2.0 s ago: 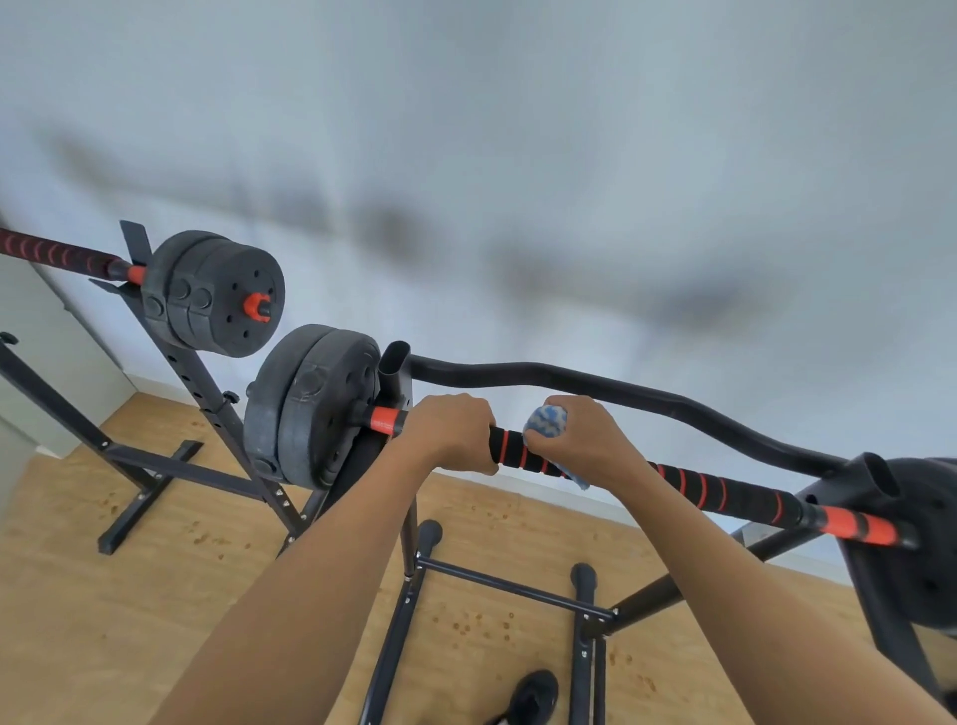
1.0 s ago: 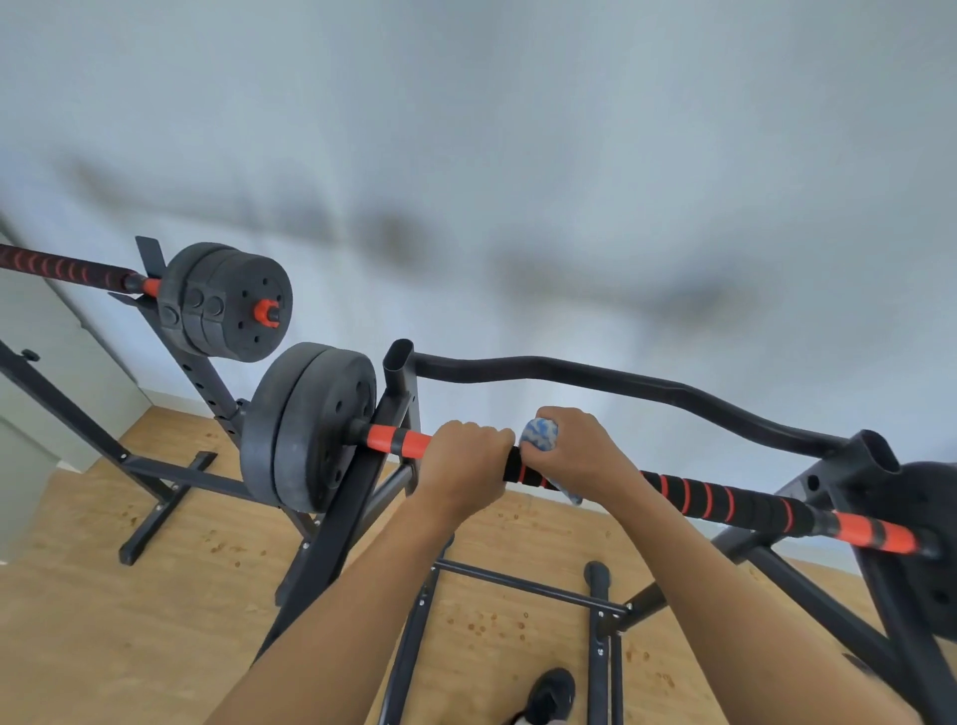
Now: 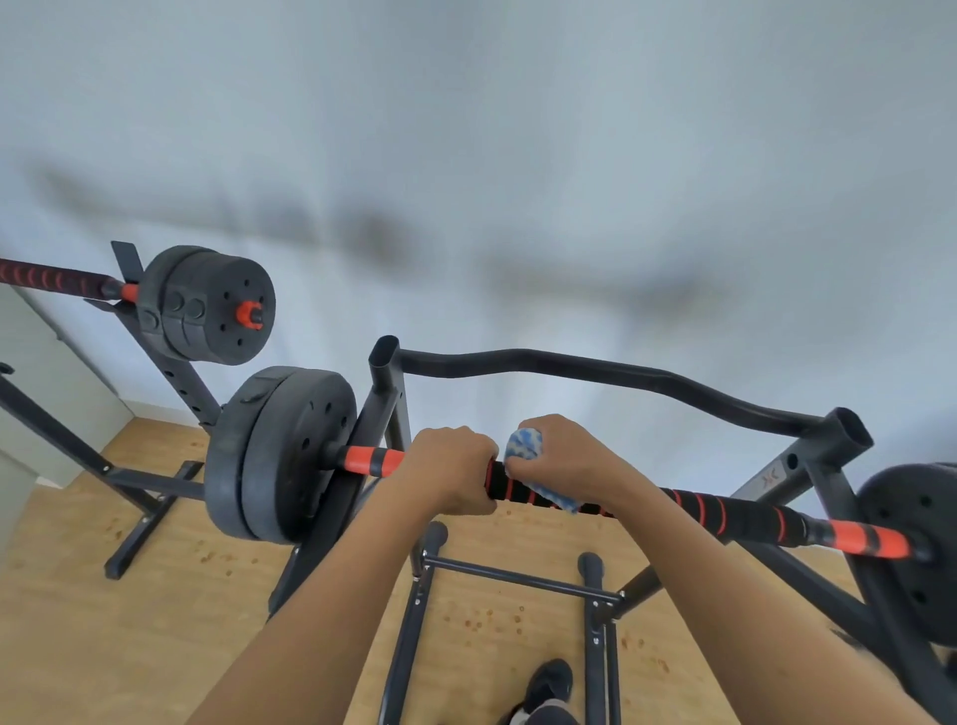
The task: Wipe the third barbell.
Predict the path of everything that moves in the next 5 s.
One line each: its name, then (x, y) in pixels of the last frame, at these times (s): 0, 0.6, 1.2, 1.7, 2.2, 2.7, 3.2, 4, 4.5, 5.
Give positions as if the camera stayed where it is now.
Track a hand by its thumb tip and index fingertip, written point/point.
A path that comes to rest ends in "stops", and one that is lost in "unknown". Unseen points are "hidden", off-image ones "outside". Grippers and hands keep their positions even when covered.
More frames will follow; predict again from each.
barbell with black and orange grip and dark plates: (591, 495) (592, 512) (595, 532) (596, 541) (578, 561) (583, 578) (587, 593) (605, 568) (609, 562) (611, 544)
blue and white cloth: (526, 445) (524, 459) (518, 486) (517, 508) (514, 513) (514, 512) (543, 534) (548, 532) (542, 531) (547, 508)
left hand: (493, 492)/(484, 472) (494, 507)/(486, 484) (474, 495)/(477, 511) (481, 532)/(463, 534) (478, 560)/(468, 548) (467, 570)/(460, 566) (490, 560)/(483, 566) (494, 560)/(489, 554) (505, 554)/(489, 547) (498, 526)/(492, 530)
right hand: (512, 458)/(521, 467) (508, 465)/(518, 477) (502, 491)/(521, 501) (501, 513)/(514, 516) (494, 520)/(509, 530) (501, 529)/(517, 536) (525, 543)/(524, 538) (547, 541)/(527, 533) (549, 537)/(531, 540) (547, 514)/(532, 515)

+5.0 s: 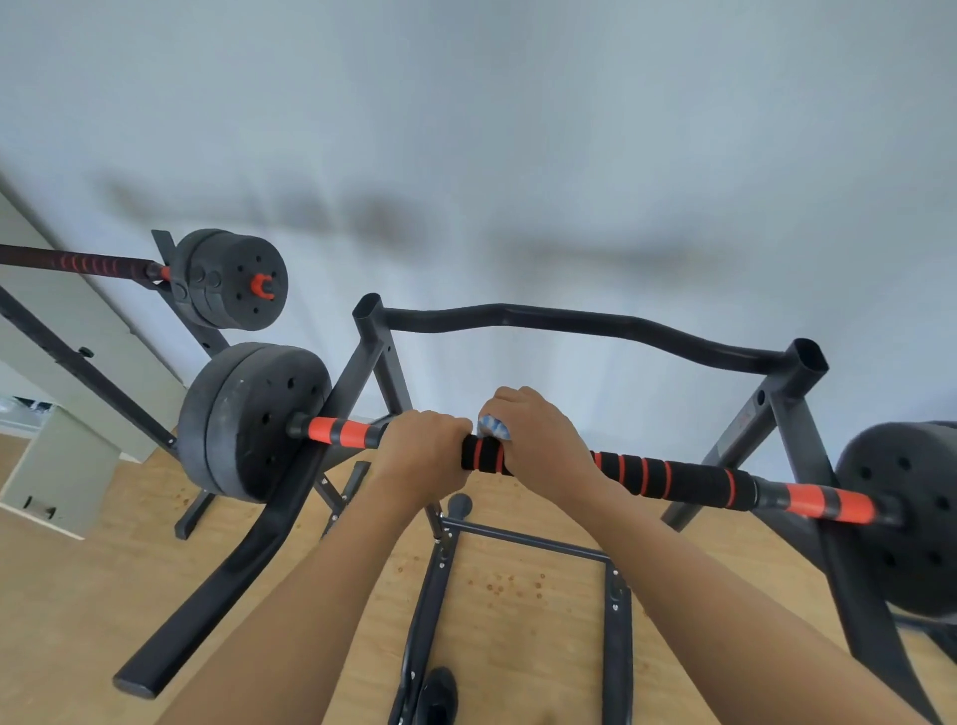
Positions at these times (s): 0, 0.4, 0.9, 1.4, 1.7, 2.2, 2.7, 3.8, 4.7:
barbell with black and orange grip and dark plates: (561, 465) (559, 454) (559, 440) (559, 428) (559, 423) (557, 413) (555, 398) (548, 379) (552, 376)
blue and white cloth: (495, 428) (495, 420) (496, 403) (499, 393) (502, 391) (504, 379) (508, 370) (510, 357) (527, 352)
left hand: (459, 449)/(453, 452) (467, 462)/(461, 445) (468, 426)/(457, 429) (473, 409)/(465, 414) (477, 416)/(465, 413) (480, 398)/(468, 399) (481, 401)/(475, 389) (485, 370)/(475, 369) (481, 375)/(478, 368)
right hand: (495, 433)/(481, 433) (501, 425)/(482, 421) (500, 407)/(487, 411) (501, 394)/(488, 401) (508, 396)/(489, 394) (508, 382)/(490, 385) (515, 373)/(494, 371) (522, 362)/(497, 355) (514, 357)/(521, 358)

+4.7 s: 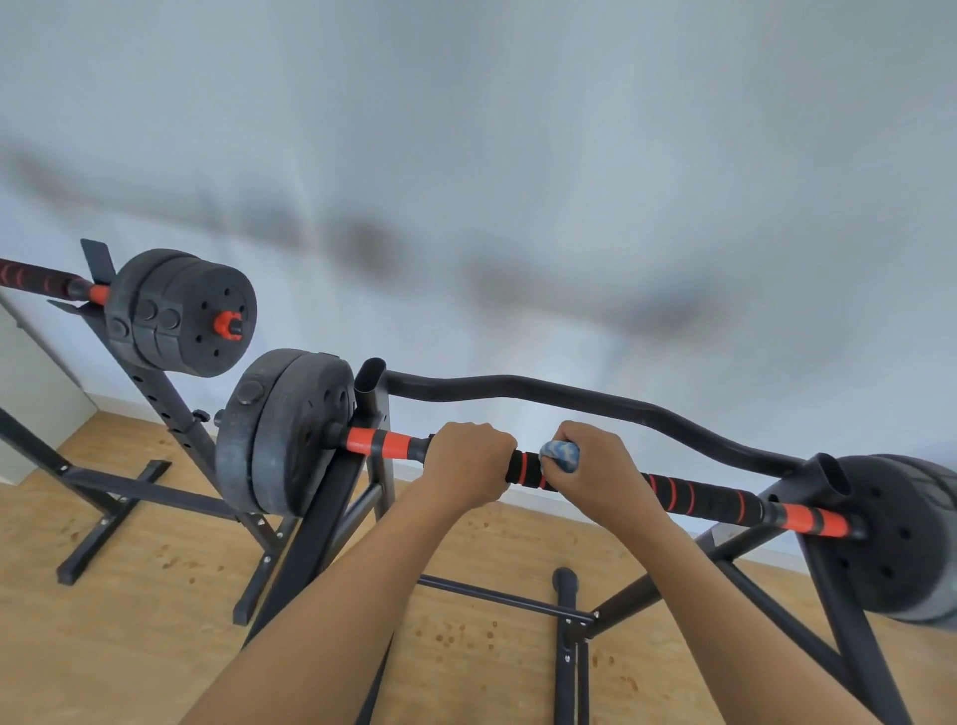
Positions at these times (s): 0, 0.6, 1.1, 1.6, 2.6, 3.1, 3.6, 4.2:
barbell with black and orange grip and dark plates: (580, 477) (582, 486) (582, 499) (582, 514) (587, 546) (590, 561) (582, 577) (577, 593)
blue and white cloth: (561, 453) (566, 459) (561, 461) (558, 479) (560, 495) (556, 509) (551, 532) (549, 536)
left hand: (498, 465)/(496, 458) (517, 502)/(505, 490) (514, 489)/(501, 477) (513, 501)/(500, 493) (515, 557)/(504, 540) (520, 553)/(511, 534) (502, 557)/(496, 559) (505, 573)/(489, 570)
right hand: (545, 457)/(554, 460) (547, 462)/(560, 468) (548, 463)/(561, 475) (544, 478)/(560, 490) (547, 502)/(554, 510) (541, 515)/(551, 522) (538, 532)/(553, 543) (539, 544)/(554, 555)

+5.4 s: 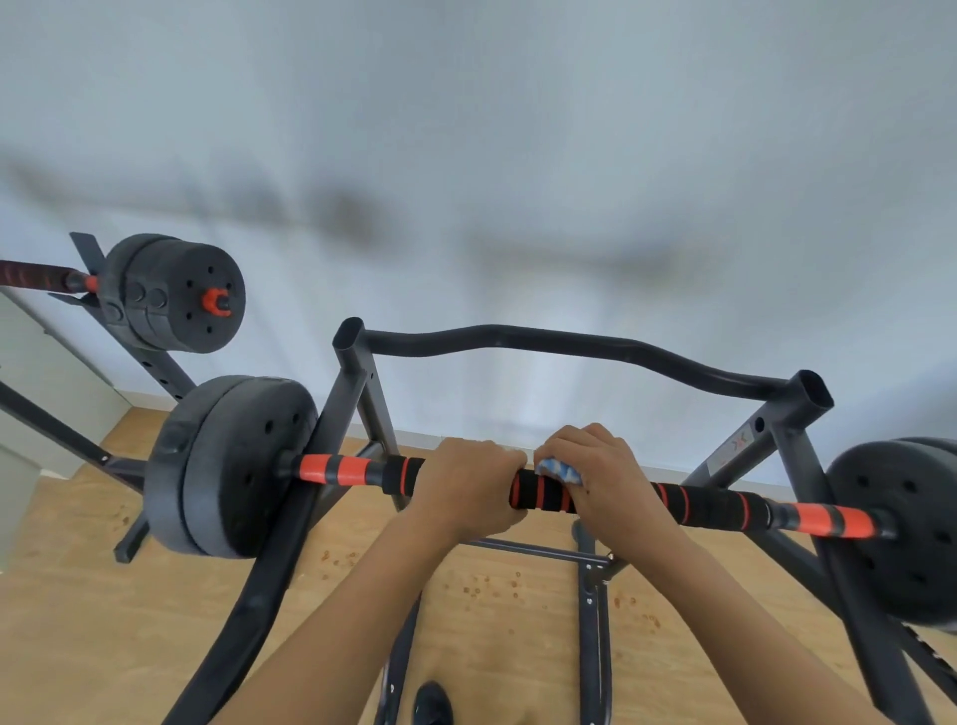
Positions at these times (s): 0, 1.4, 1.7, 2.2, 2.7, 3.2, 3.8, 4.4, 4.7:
barbell with black and orange grip and dark plates: (565, 495) (562, 463) (563, 458) (566, 448) (571, 434) (571, 426) (570, 425) (567, 412) (567, 414)
blue and white cloth: (558, 471) (552, 437) (551, 432) (553, 421) (554, 421) (554, 408) (556, 406) (603, 411) (580, 401)
left hand: (522, 494)/(507, 483) (525, 462)/(512, 458) (516, 459)/(505, 455) (525, 439)/(507, 440) (528, 435)/(514, 429) (523, 427)/(512, 423) (528, 409)/(518, 416) (527, 429)/(517, 421) (528, 428)/(519, 416)
right hand: (551, 479)/(533, 467) (550, 440)/(530, 434) (551, 439)/(532, 432) (556, 423)/(535, 420) (571, 424)/(542, 416) (570, 412)/(539, 404) (571, 410)/(540, 402) (587, 407)/(585, 410) (561, 403)/(570, 404)

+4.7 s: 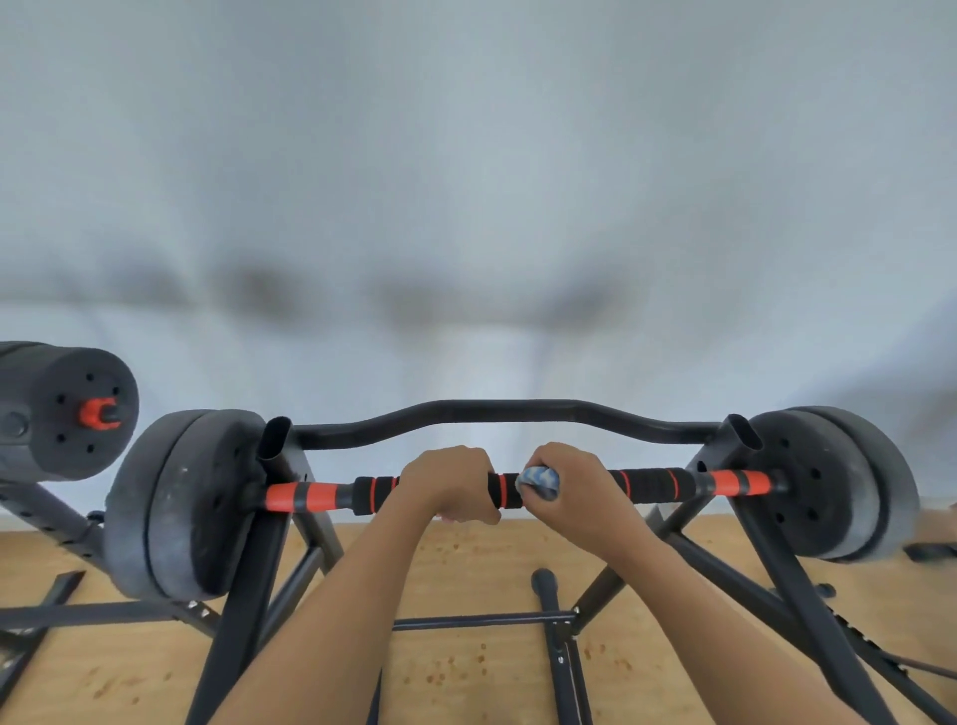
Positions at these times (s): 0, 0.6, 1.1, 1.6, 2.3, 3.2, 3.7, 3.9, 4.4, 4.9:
barbell with black and orange grip and dark plates: (526, 490) (530, 509) (532, 526) (533, 536) (534, 564) (538, 606) (542, 635) (550, 639) (546, 631) (542, 612)
blue and white cloth: (540, 480) (544, 489) (545, 496) (549, 508) (546, 524) (549, 563) (545, 575) (567, 544) (581, 598) (590, 584)
left hand: (488, 513)/(476, 500) (492, 517)/(480, 511) (497, 535)/(488, 528) (493, 534)/(488, 539) (484, 568)/(478, 575) (511, 618)/(495, 583) (512, 627)/(505, 620) (537, 656)/(538, 624) (535, 628)/(521, 634) (539, 616)/(524, 621)
right hand: (522, 485)/(531, 485) (529, 493)/(543, 498) (529, 496)/(548, 510) (528, 509)/(546, 518) (528, 523)/(548, 535) (532, 565)/(543, 570) (531, 584)/(543, 593) (552, 548)/(563, 560) (573, 597)/(565, 600) (581, 581)/(564, 588)

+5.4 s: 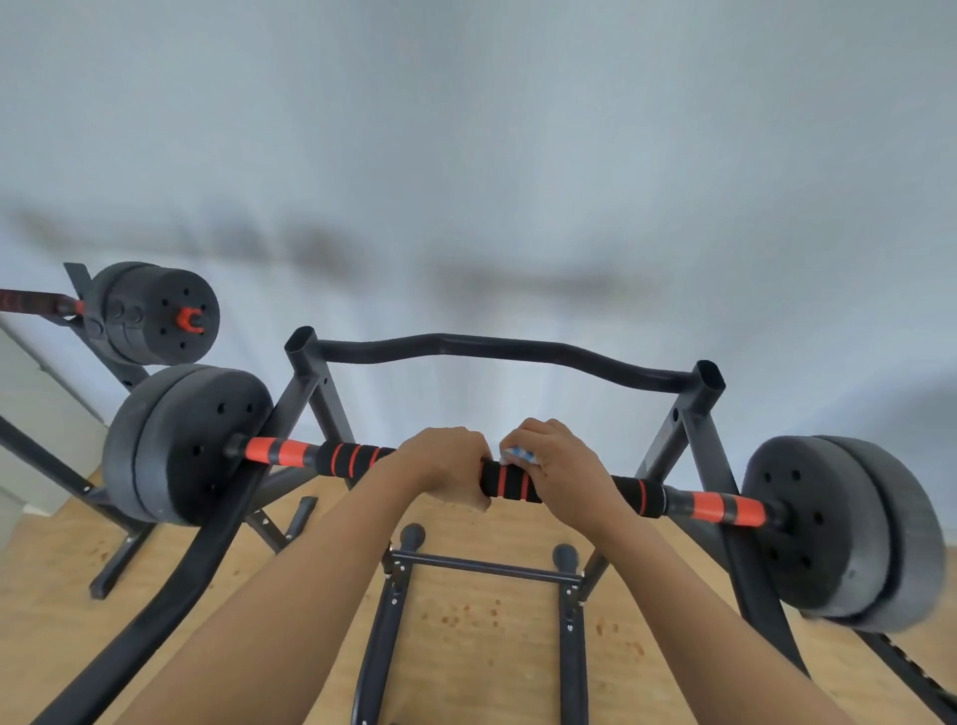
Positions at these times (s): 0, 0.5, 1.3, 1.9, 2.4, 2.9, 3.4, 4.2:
barbell with black and orange grip and dark plates: (486, 477) (486, 468) (486, 447) (486, 443) (486, 443) (490, 433) stops
blue and white cloth: (520, 454) (519, 447) (517, 429) (518, 423) (514, 424) (515, 411) (516, 409) (537, 405)
left hand: (484, 497)/(471, 486) (485, 473)/(476, 472) (498, 462)/(486, 453) (485, 463)/(480, 450) (483, 440)/(477, 440) (496, 433)/(486, 430) (498, 452)/(483, 444) (494, 445)/(483, 437)
right hand: (521, 451)/(501, 455) (521, 446)/(501, 447) (515, 427)/(500, 429) (516, 426)/(498, 425) (511, 436)/(499, 425) (512, 416)/(500, 408) (517, 409)/(499, 406) (526, 407)/(538, 413)

